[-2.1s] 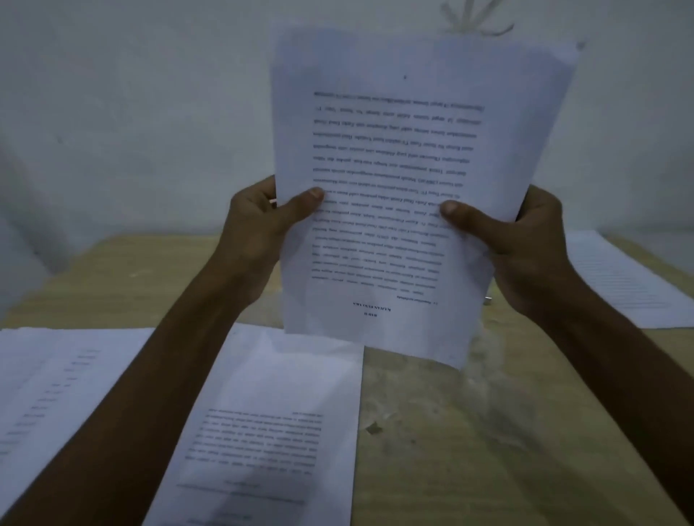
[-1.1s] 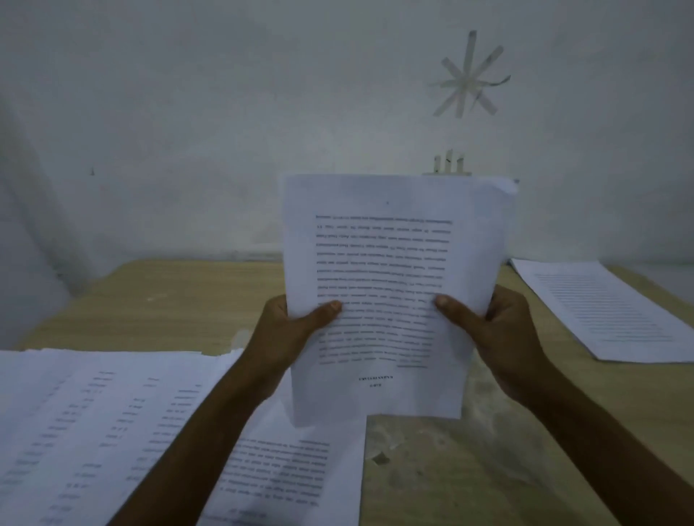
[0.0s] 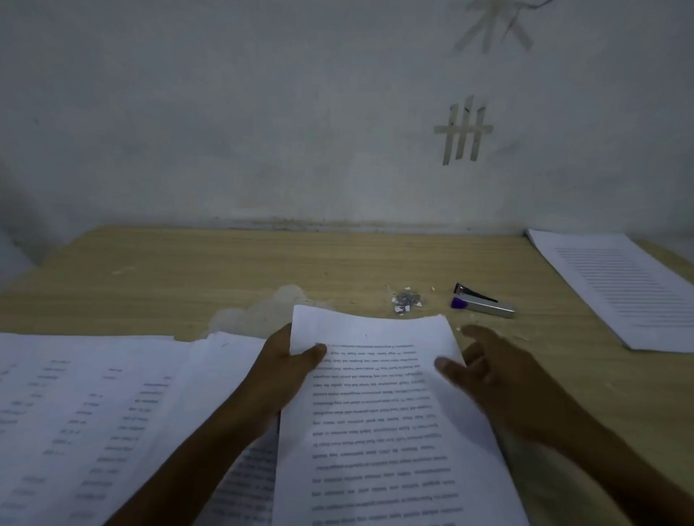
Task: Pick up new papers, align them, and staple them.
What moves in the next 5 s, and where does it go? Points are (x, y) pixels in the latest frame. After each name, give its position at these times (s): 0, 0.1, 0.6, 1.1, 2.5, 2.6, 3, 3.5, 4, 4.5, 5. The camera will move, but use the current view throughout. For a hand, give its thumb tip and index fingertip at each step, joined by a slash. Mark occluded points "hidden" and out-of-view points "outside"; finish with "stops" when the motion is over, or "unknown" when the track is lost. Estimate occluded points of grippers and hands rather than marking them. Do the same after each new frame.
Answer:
printed paper set with a full page of text: (382, 445) (378, 448) (386, 438) (385, 427) (385, 430) (387, 432) (385, 434) (387, 432) (385, 436) stops
small purple and silver stapler: (481, 303) (481, 303) (462, 293) (356, 294) (335, 316) (335, 315) (333, 315) (328, 318) stops
left hand: (323, 340)/(327, 325) (327, 338)/(328, 323) (328, 333)/(337, 332) (328, 336)/(328, 332) (339, 343)/(333, 337) (338, 346)/(337, 339) (333, 334)/(341, 334) (333, 332)/(337, 328) (329, 340)/(334, 312) (332, 334)/(325, 313) (327, 340)/(336, 330)
right hand: (433, 358)/(446, 333) (456, 320)/(472, 289) (445, 302)/(450, 287) (339, 317)/(322, 286) (324, 347)/(312, 335) (325, 344)/(313, 336) (320, 343)/(311, 339) (315, 345)/(307, 337) (312, 347)/(308, 340) (311, 346)/(314, 338) (314, 348)/(307, 347)

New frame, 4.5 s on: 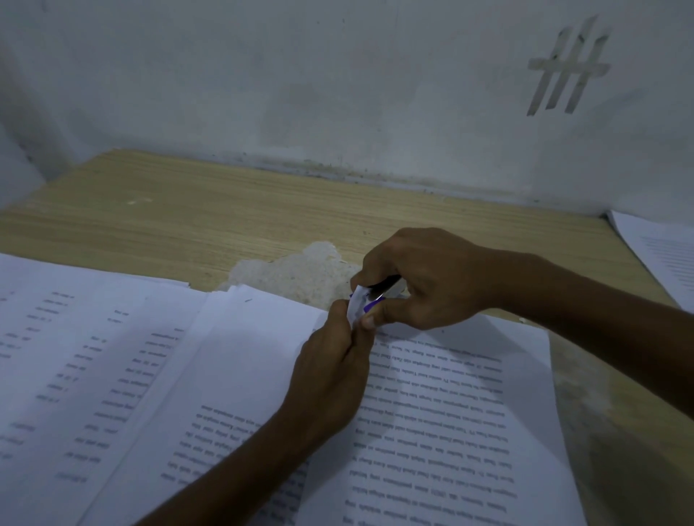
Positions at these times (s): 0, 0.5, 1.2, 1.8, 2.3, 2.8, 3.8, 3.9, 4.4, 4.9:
printed paper set with a full page of text: (434, 445) (435, 446) (440, 450) (438, 455) (439, 458) (443, 457) (453, 448) (455, 445) (458, 439) (453, 444)
small purple and silver stapler: (383, 291) (385, 291) (395, 293) (396, 294) (403, 282) (404, 290) (429, 268) (441, 259) (506, 276) (518, 284)
left hand: (378, 308)/(372, 282) (372, 315)/(383, 304) (359, 299)/(365, 341) (360, 301)/(355, 348) (367, 309)/(364, 348) (364, 303)/(355, 350) (367, 304)/(368, 347) (366, 305)/(365, 346) (374, 307)/(384, 307) (369, 305)/(377, 316)
right hand: (353, 320)/(354, 310) (356, 323)/(349, 322) (363, 324)/(346, 316) (365, 319)/(342, 296) (360, 300)/(346, 290) (376, 316)/(385, 302) (413, 246)/(412, 253) (433, 249)/(423, 251) (477, 288)/(486, 265) (485, 283)/(495, 248)

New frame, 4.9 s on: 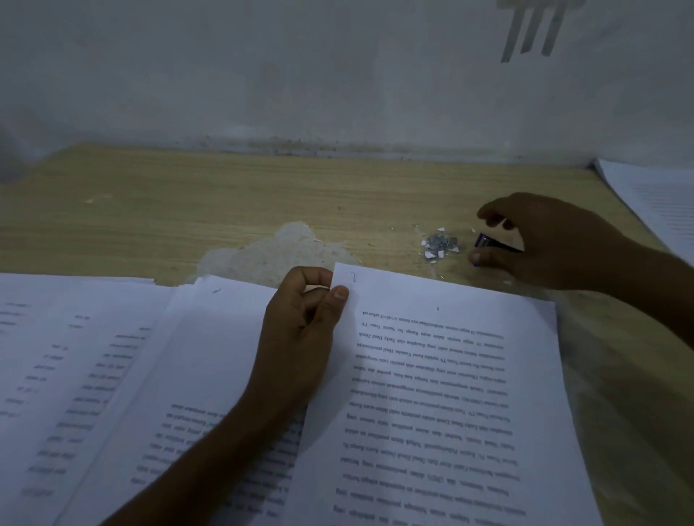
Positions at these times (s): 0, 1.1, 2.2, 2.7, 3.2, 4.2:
printed paper set with a full page of text: (436, 418) (436, 434) (445, 416) (445, 421) (441, 416) (440, 409)
small purple and silver stapler: (499, 245) (511, 256) stops
left hand: (341, 283)/(349, 293) (354, 306)/(357, 307) (356, 291)/(373, 297) (363, 294)/(379, 281) (355, 297)/(370, 299) (352, 293)/(368, 299)
right hand: (466, 248)/(476, 210) (411, 296)/(416, 294) (362, 285)/(365, 277) (363, 282)/(366, 280) (422, 247)/(430, 246) (457, 223)/(465, 211)

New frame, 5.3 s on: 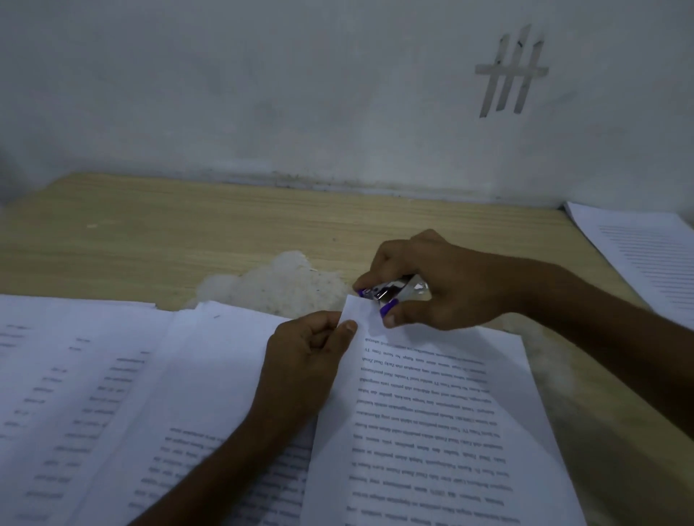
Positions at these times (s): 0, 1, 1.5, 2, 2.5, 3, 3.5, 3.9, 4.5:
printed paper set with a full page of text: (428, 445) (432, 448) (431, 454) (428, 454) (430, 450) (430, 452) (433, 454) (430, 452) (425, 467)
small purple and silver stapler: (395, 295) (367, 302) (366, 305) (380, 302) (475, 275) (503, 291) (526, 296) stops
left hand: (351, 320)/(360, 321) (353, 325)/(365, 329) (354, 326)/(360, 334) (352, 322)/(359, 333) (348, 321)/(357, 318) (347, 317)/(342, 314) (346, 318)/(345, 317) (350, 331)/(354, 329) (348, 336)/(351, 341)
right hand: (374, 315)/(348, 284) (348, 326)/(338, 311) (348, 326)/(340, 316) (364, 320)/(341, 296) (456, 290)/(447, 268) (481, 307)/(476, 273) (390, 319)/(384, 286) (394, 321)/(388, 310) (402, 329)/(399, 320)

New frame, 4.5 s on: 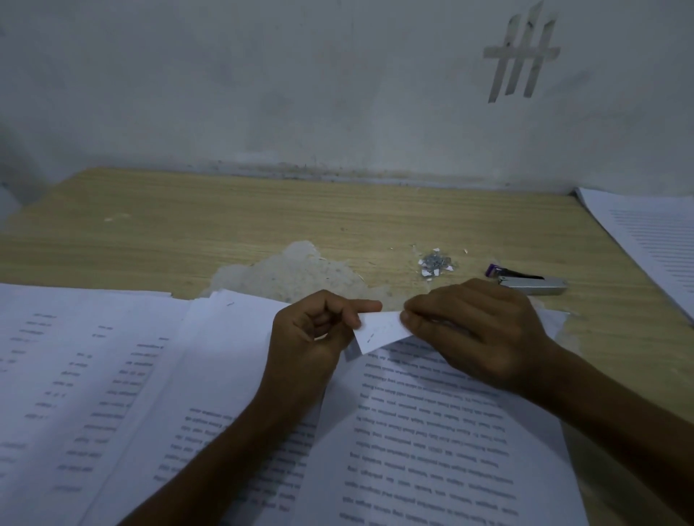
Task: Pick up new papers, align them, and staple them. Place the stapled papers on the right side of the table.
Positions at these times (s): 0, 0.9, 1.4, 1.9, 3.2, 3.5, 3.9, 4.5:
printed paper set with a full page of text: (434, 445) (412, 372) (507, 343) outside outside (670, 249) stops
left hand: (357, 321)/(361, 326) (320, 278)/(338, 271) (418, 291)/(431, 273) (619, 267)/(616, 256) (648, 239)/(654, 221) (567, 212)/(573, 191) (299, 271)/(306, 249) (234, 358)/(194, 326)
right hand: (411, 314)/(407, 305) (496, 285)/(507, 263) (595, 289)/(578, 288) outside outside (668, 229)/(682, 219) (461, 304)/(472, 293) (338, 395)/(397, 350)

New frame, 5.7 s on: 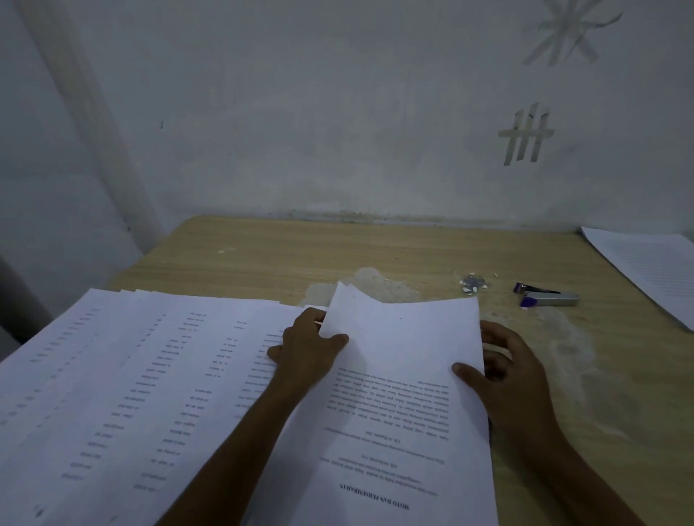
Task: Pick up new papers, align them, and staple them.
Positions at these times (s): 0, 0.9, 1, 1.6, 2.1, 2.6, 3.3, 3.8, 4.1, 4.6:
printed paper set with a short text block: (385, 412) (418, 370) (414, 373) (430, 349) (442, 337) (446, 363) (429, 382) (466, 263) (503, 210) (526, 239)
left hand: (343, 328)/(327, 316) (356, 327)/(359, 300) (355, 326)/(356, 302) (336, 298)/(334, 287) (341, 304)/(350, 332) (341, 346)/(339, 380) (372, 351)/(381, 338) (407, 252)/(397, 216) (427, 218)/(419, 195) (446, 234)/(448, 220)
right hand: (454, 364)/(476, 323) (468, 351)/(467, 335) (466, 353)/(467, 335) (484, 335)/(466, 320) (495, 322)/(479, 315) (493, 341)/(470, 337) (471, 351)/(471, 330) (533, 255)/(519, 246) (569, 225)/(588, 198) (582, 248)/(596, 231)

